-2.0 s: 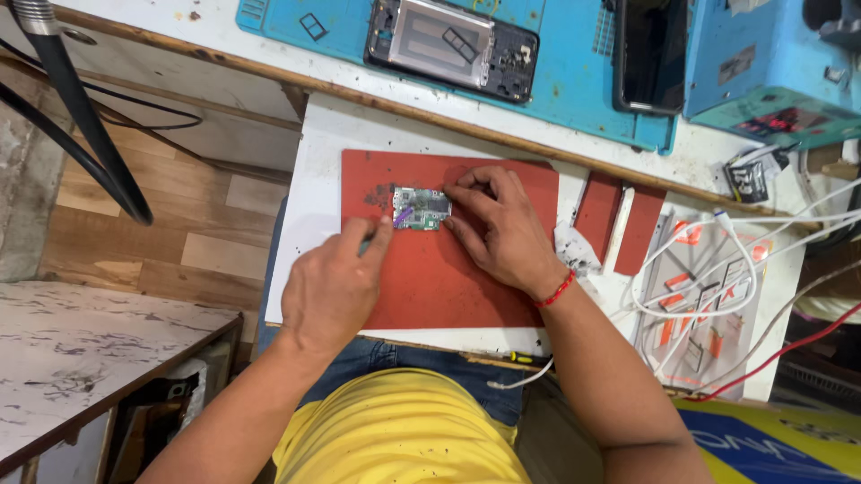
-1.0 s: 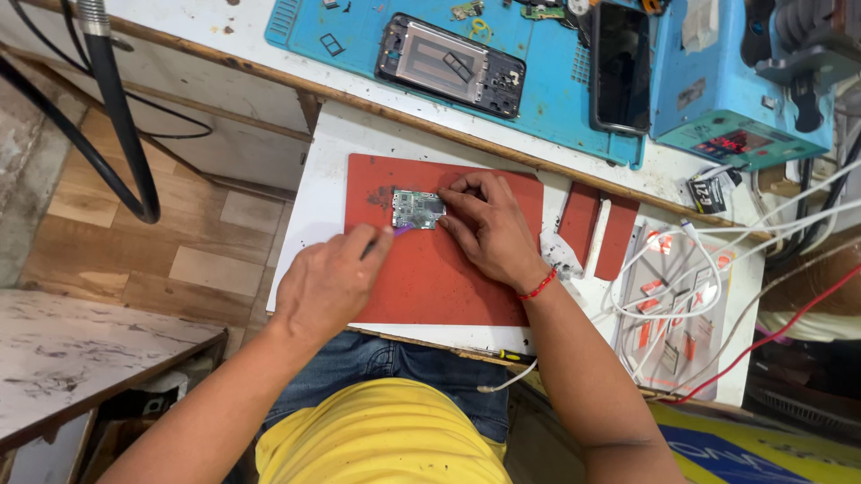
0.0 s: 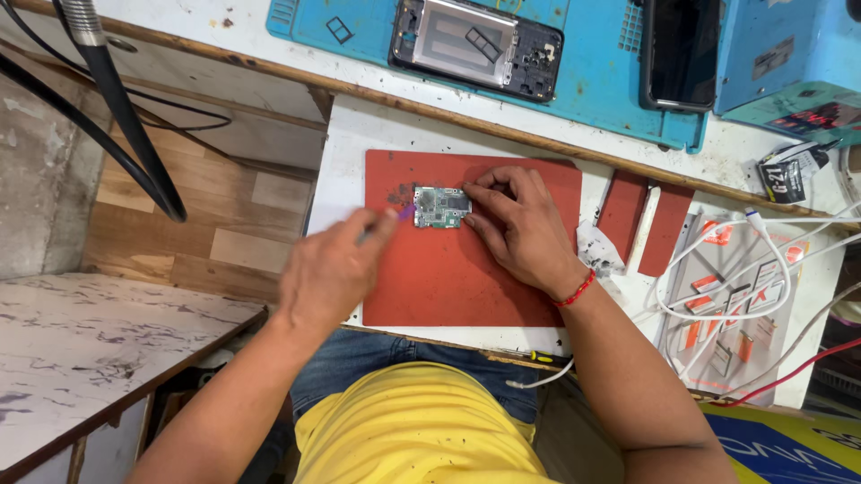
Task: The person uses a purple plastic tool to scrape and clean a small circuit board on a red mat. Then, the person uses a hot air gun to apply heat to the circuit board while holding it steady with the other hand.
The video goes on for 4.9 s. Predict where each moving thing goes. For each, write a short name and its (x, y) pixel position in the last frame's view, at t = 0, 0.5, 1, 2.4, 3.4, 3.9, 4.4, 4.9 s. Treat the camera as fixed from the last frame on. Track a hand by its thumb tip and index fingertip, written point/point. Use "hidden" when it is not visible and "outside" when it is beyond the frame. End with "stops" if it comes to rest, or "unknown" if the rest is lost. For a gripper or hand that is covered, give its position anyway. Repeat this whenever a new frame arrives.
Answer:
small green circuit board: (441, 207) (441, 208) (439, 207) (436, 212) (441, 189) (438, 202) (448, 202) (451, 196)
purple toothbrush: (396, 219) (401, 230) (422, 245) (495, 228) (458, 201) (463, 198) (445, 215) (461, 202)
left hand: (370, 234)/(392, 213) (380, 249)/(400, 222) (383, 265)/(409, 233) (468, 270)/(466, 259) (428, 225)/(409, 180) (431, 230)/(410, 189) stops
right hand: (473, 219)/(467, 190) (471, 219)/(467, 189) (471, 219)/(467, 185) (492, 231)/(475, 229) (488, 247)/(454, 198) (489, 245)/(464, 199) (485, 256)/(448, 201) (493, 254)/(461, 202)

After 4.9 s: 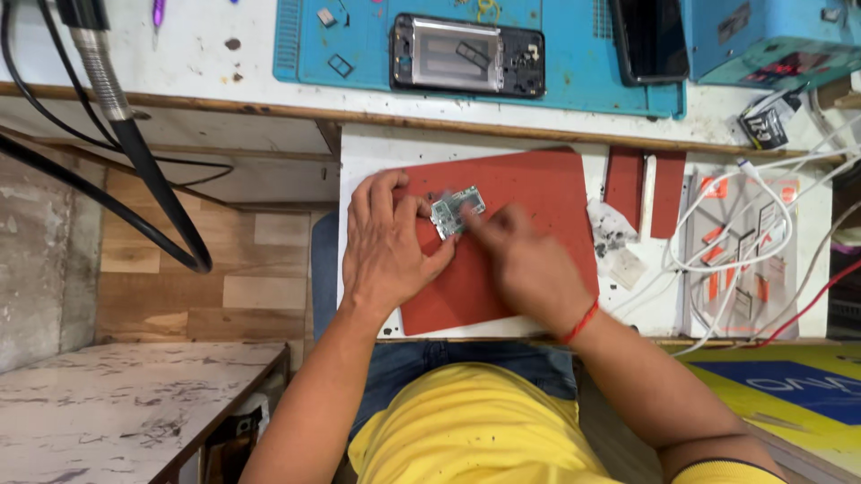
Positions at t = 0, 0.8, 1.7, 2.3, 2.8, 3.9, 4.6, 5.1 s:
small green circuit board: (456, 211) (452, 224) (452, 230) (453, 224) stops
purple toothbrush: (465, 214) (475, 224) (485, 215) (456, 229) (451, 232) (444, 211) (473, 193) (472, 212)

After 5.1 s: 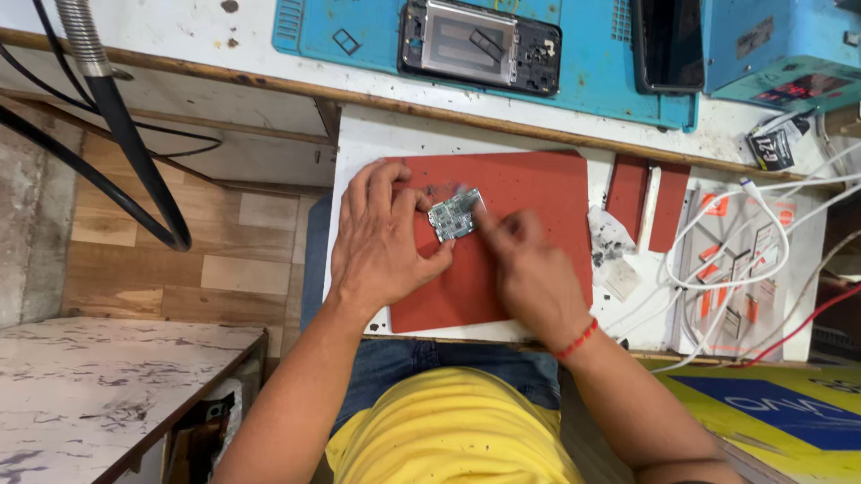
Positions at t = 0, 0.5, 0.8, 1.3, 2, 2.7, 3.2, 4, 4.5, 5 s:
purple toothbrush: (476, 206) (458, 232) (462, 219) (485, 196) (488, 195) (476, 220) (472, 222) (465, 229) (476, 217) (484, 196)
right hand: (510, 254)/(479, 211) (502, 271)/(462, 228) (497, 264)/(461, 217) (518, 251)/(490, 205) (516, 242)/(489, 198) (519, 260)/(481, 216) (509, 263)/(474, 222) (505, 271)/(468, 231) (509, 265)/(475, 220) (511, 244)/(486, 203)

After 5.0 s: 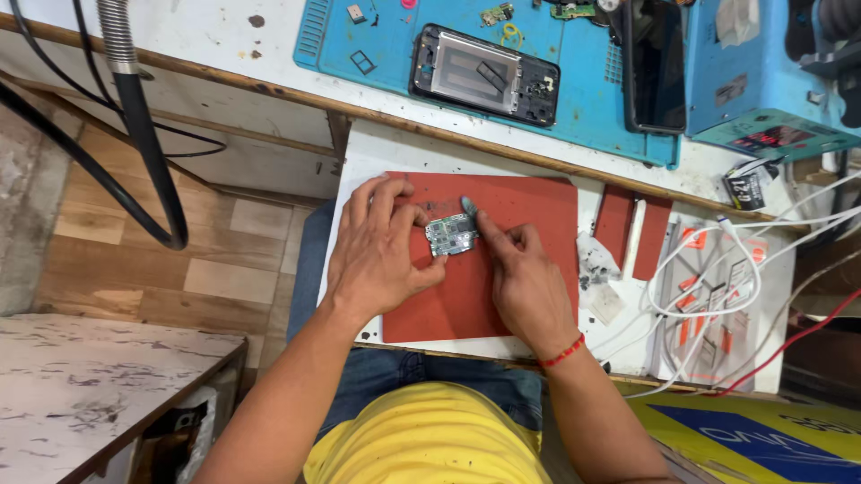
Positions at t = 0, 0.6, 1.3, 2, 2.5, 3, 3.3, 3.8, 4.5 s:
purple toothbrush: (476, 215) (460, 236) (451, 246) (457, 233) (445, 232) (482, 222) (459, 247) (458, 254) (470, 244)
right hand: (499, 261)/(478, 222) (490, 270)/(461, 230) (484, 284)/(451, 243) (487, 274)/(456, 236) (482, 277)/(449, 233) (502, 269)/(481, 225) (494, 292)/(465, 245) (486, 289)/(457, 244) (499, 284)/(472, 241)

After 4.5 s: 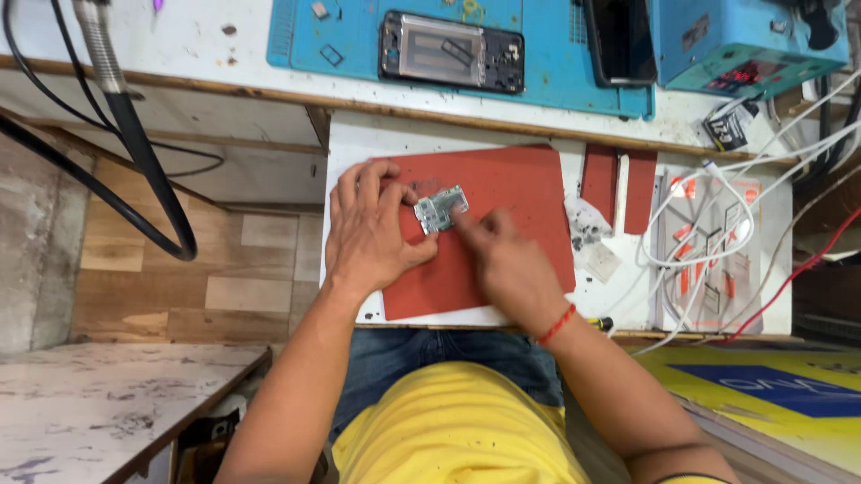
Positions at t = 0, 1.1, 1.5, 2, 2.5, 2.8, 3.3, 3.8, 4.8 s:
purple toothbrush: (455, 214) (464, 206) (453, 189) (488, 195) (457, 186) (454, 196) (458, 186) (453, 190) (445, 212)
right hand: (487, 249)/(456, 210) (493, 245)/(462, 199) (493, 245)/(463, 200) (505, 233)/(488, 195) (487, 229)/(461, 189) (484, 236)/(456, 195) (489, 231)/(464, 189) (490, 234)/(460, 193) (482, 240)/(444, 199)

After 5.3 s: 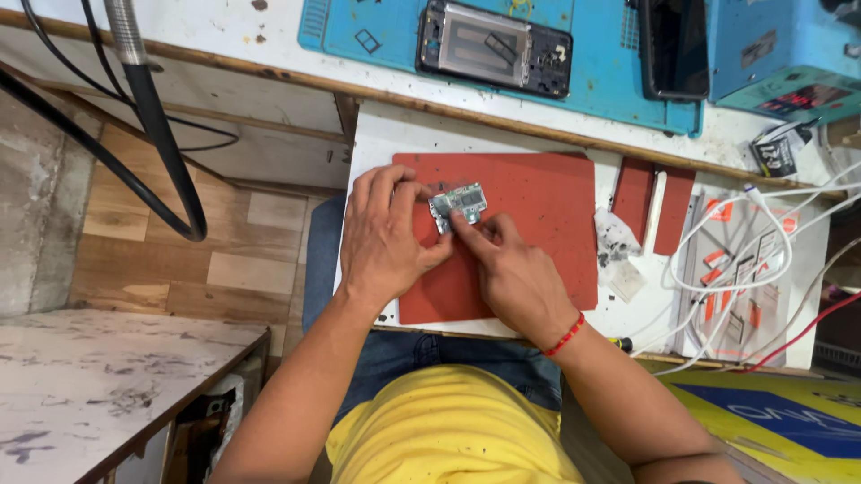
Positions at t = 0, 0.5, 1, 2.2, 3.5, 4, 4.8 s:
purple toothbrush: (452, 215) (454, 226) (449, 221) (472, 216) (450, 210) (476, 183) (492, 186)
left hand: (442, 235)/(422, 194) (442, 237)/(432, 189) (444, 235)/(433, 193) (445, 229)/(431, 190) (442, 235)/(426, 198) (447, 232)/(427, 193) (454, 235)/(435, 210)
right hand: (484, 248)/(452, 206) (498, 261)/(459, 219) (489, 259)/(456, 216) (511, 253)/(475, 208) (492, 250)/(456, 210) (503, 233)/(480, 187) (513, 228)/(496, 189)

